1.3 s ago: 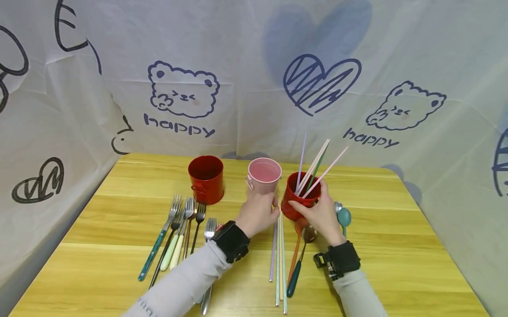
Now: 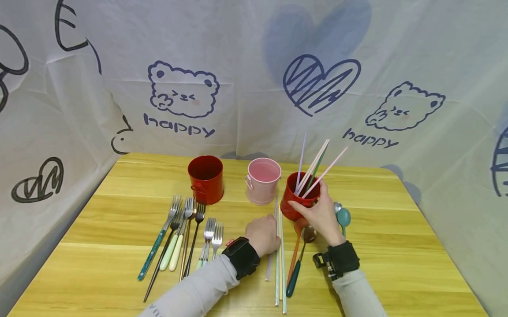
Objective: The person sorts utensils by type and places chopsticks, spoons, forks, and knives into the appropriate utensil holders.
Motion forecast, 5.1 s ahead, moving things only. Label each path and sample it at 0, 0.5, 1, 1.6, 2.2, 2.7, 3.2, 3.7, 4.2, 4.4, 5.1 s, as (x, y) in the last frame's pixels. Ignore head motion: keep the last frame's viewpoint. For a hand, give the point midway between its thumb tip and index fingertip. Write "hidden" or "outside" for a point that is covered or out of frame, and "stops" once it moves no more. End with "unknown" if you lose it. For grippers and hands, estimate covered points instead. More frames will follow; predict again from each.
lavender chopstick: (272, 238) (266, 235) (265, 233) (272, 214) (283, 180) (291, 151) (302, 150) (303, 167) (300, 166) (324, 175) (324, 175)
left hand: (271, 229) (265, 231) (264, 229) (270, 213) (279, 181) (288, 160) (298, 157) (304, 165) (296, 175) (290, 177) (278, 197)

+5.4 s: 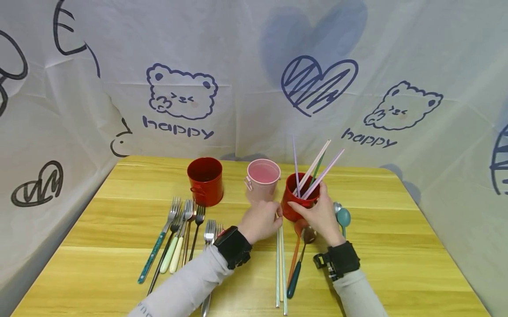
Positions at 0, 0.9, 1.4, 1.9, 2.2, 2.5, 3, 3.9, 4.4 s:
pale green chopstick: (279, 256) (278, 256) (269, 248) (265, 241) (265, 241) (266, 241) (262, 239) (261, 233) (269, 214)
pale yellow chopstick: (281, 253) (281, 252) (272, 245) (268, 240) stops
pale green chopstick: (283, 262) (284, 262) (274, 253) (268, 247) stops
left hand: (278, 215) (281, 250) (273, 241) (267, 228) (264, 227) (265, 227) (265, 230) (262, 226) (268, 208)

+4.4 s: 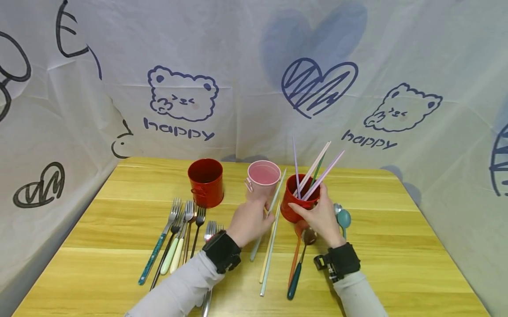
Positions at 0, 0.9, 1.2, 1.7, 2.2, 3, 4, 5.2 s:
pale green chopstick: (269, 215) (284, 171) (296, 157) (302, 164) (322, 175) stops
left hand: (268, 209) (284, 171) (292, 162) (298, 163) (291, 177) (272, 201) (269, 230) (267, 234)

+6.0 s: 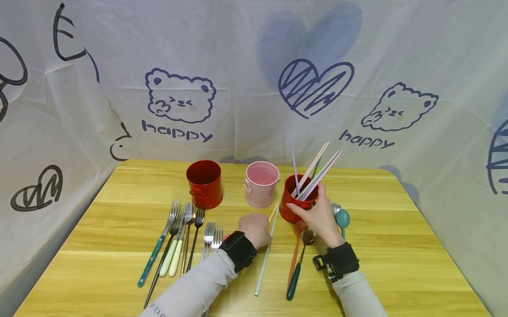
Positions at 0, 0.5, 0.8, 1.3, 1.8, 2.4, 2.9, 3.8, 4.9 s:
pale yellow chopstick: (259, 238) (253, 235) (259, 235) (263, 226) (270, 199) (281, 163) (294, 152) (320, 175) (320, 175)
left hand: (263, 233) (259, 232) (259, 230) (262, 221) (266, 200) (277, 171) (290, 159) (287, 180) (274, 213)

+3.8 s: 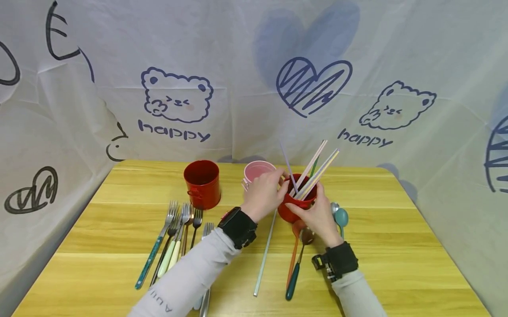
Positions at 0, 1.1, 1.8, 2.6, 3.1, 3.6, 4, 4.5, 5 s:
pale green chopstick: (267, 249) (267, 249) (267, 249) (268, 249) (266, 250) (264, 248) (262, 241) (266, 227) (272, 202)
left hand: (285, 180) (273, 213) (269, 233) (267, 234) (266, 235) (266, 233) (264, 227) (266, 218) (270, 199)

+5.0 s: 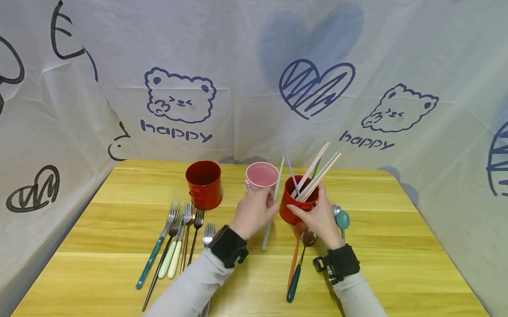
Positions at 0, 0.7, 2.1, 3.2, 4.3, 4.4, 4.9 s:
pale green chopstick: (274, 203) (290, 157) (311, 170) stops
pink utensil bucket: (261, 181) (261, 181) (261, 181) (261, 181) (255, 182) (255, 182) (251, 184)
left hand: (271, 200) (289, 162) (275, 182) (189, 210) (164, 236) stops
right hand: (296, 192) (296, 192) (295, 191) (268, 192) (256, 172) (256, 171) (250, 175)

